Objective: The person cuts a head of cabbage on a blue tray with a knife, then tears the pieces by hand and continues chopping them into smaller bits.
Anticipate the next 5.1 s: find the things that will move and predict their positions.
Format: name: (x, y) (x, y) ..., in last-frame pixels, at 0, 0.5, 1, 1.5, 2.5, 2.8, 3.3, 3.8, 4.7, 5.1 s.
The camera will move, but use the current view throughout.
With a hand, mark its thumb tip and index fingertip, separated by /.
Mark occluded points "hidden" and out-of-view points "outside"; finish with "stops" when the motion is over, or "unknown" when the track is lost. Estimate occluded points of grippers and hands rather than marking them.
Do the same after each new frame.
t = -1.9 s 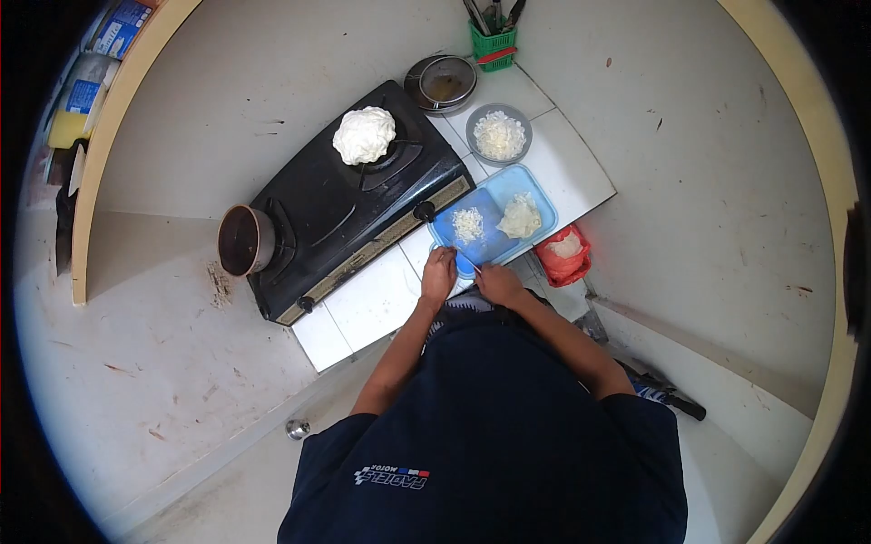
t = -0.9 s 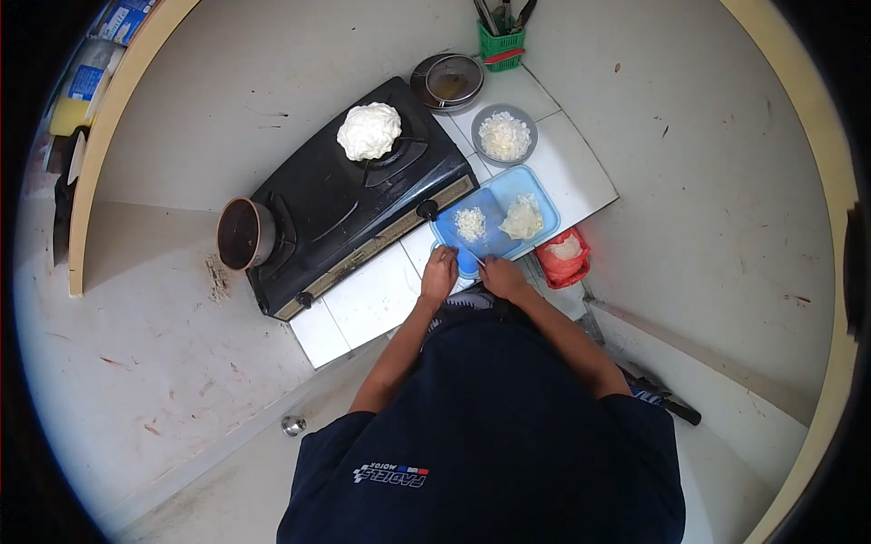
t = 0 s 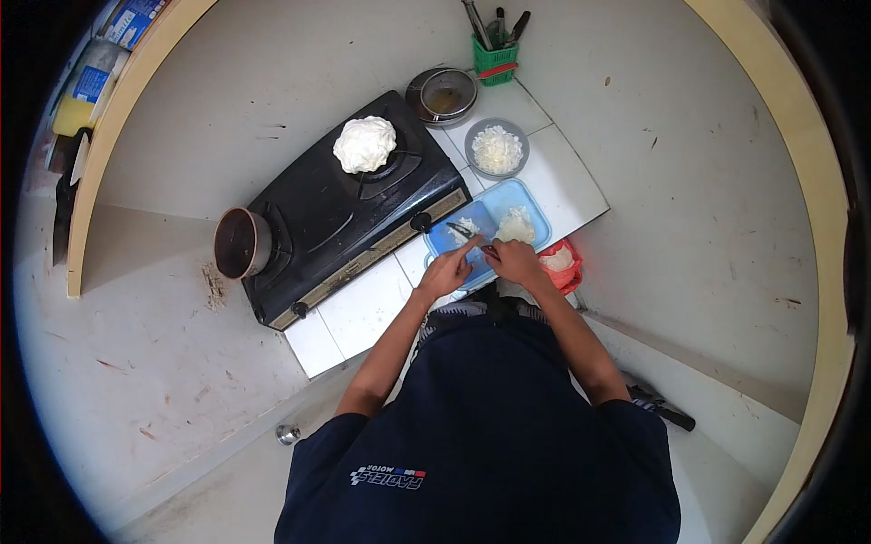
kitchen knife with red handle: (471, 237) (496, 245) (491, 248) (490, 251) (503, 249) (538, 255) (577, 277) (578, 270) stops
left hand: (470, 265)/(475, 235) (459, 258)/(466, 222) (477, 274)/(486, 233) (457, 241)/(459, 224) (431, 233)/(456, 237) (487, 235)/(491, 229) (514, 247)/(527, 226) (531, 233)/(535, 216) (518, 215)/(517, 213) (517, 219)/(520, 216)
right hand: (487, 257)/(497, 250) (513, 264)/(521, 259) (495, 246)/(488, 268) (500, 267)/(503, 287) (511, 273)/(512, 278) (542, 277)/(537, 286) (578, 292)/(566, 301) (577, 286)/(567, 294) stops

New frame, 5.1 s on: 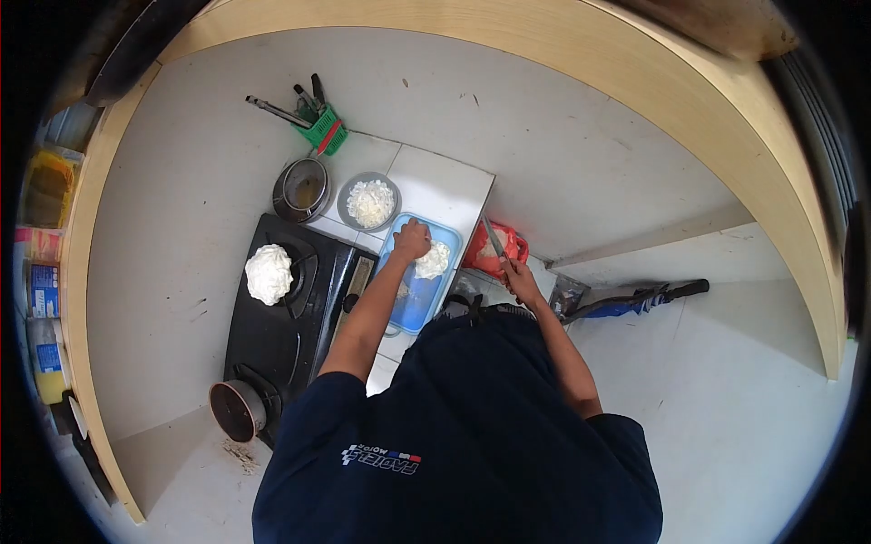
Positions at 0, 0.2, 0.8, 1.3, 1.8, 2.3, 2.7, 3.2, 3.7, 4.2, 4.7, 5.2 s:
kitchen knife with red handle: (497, 243) (496, 242) (457, 253) (415, 259) (408, 260) (400, 258) (393, 257) (382, 255) stops
small white cabbage piece: hidden (425, 229) (407, 246) (382, 266) (364, 284) (333, 290) (341, 291) (348, 293) (354, 294) (364, 298) (373, 296) (375, 302)
left hand: (424, 244)/(426, 240) (427, 233)/(427, 230) (401, 245)/(406, 240) (377, 274)/(375, 273) (361, 293)/(357, 281) (337, 297)/(331, 291) (337, 295)/(338, 290) (349, 301)/(344, 291) (353, 299)/(352, 291) (365, 307)/(358, 294) (376, 303)/(370, 294) (382, 307)/(371, 295)
right hand: (502, 258)/(499, 271) (501, 259)/(498, 269) (464, 262)/(474, 261) (440, 274)/(440, 263) (433, 273)/(433, 263) (336, 286)/(332, 283) (340, 294)/(333, 287) (355, 295)/(351, 288) (359, 293)/(354, 288) (374, 297)/(361, 297) (381, 297)/(371, 290) (385, 299)/(376, 293)

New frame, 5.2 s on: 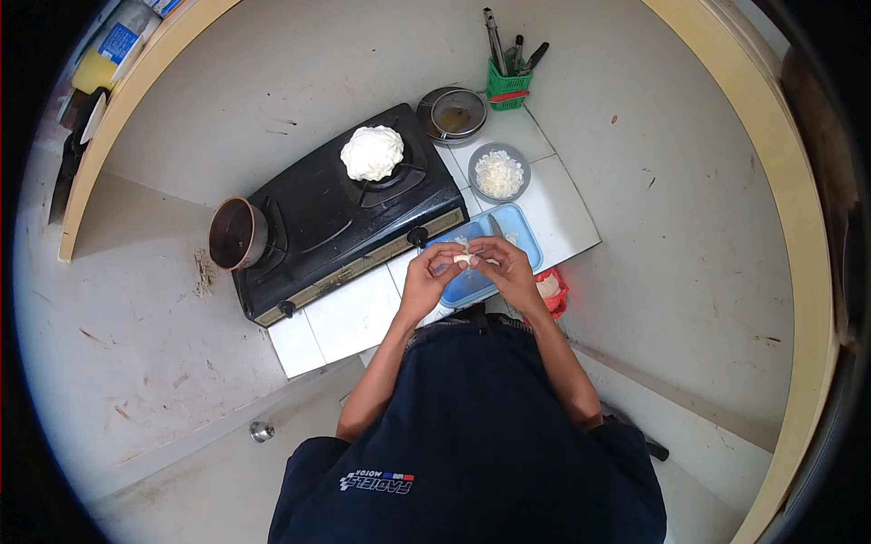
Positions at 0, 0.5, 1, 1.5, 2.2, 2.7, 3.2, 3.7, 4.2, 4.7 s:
kitchen knife with red handle: (495, 228) (495, 228) (495, 228) (495, 228) (495, 228) (505, 250) (504, 252) (477, 266) (466, 283) (468, 290)
small white cabbage piece: (463, 258) (463, 260) (463, 251) (464, 250) (477, 257) (488, 266) (459, 271) (447, 270) (445, 272) hidden
left hand: (464, 267)/(464, 250) (458, 263)/(459, 255) (463, 261)/(460, 244) (461, 261)/(457, 238) (472, 259)/(473, 257) (485, 265)/(486, 264) (458, 273)/(457, 267) (444, 273)/(447, 271) stops
right hand: (473, 263)/(471, 252) (471, 265)/(468, 250) (476, 259)/(472, 247) (473, 261)/(472, 247) (487, 268)/(489, 258) (506, 280)/(518, 270) (511, 281)/(520, 268) (490, 292)/(495, 277) (475, 299)/(483, 296) (473, 302)/(483, 300)

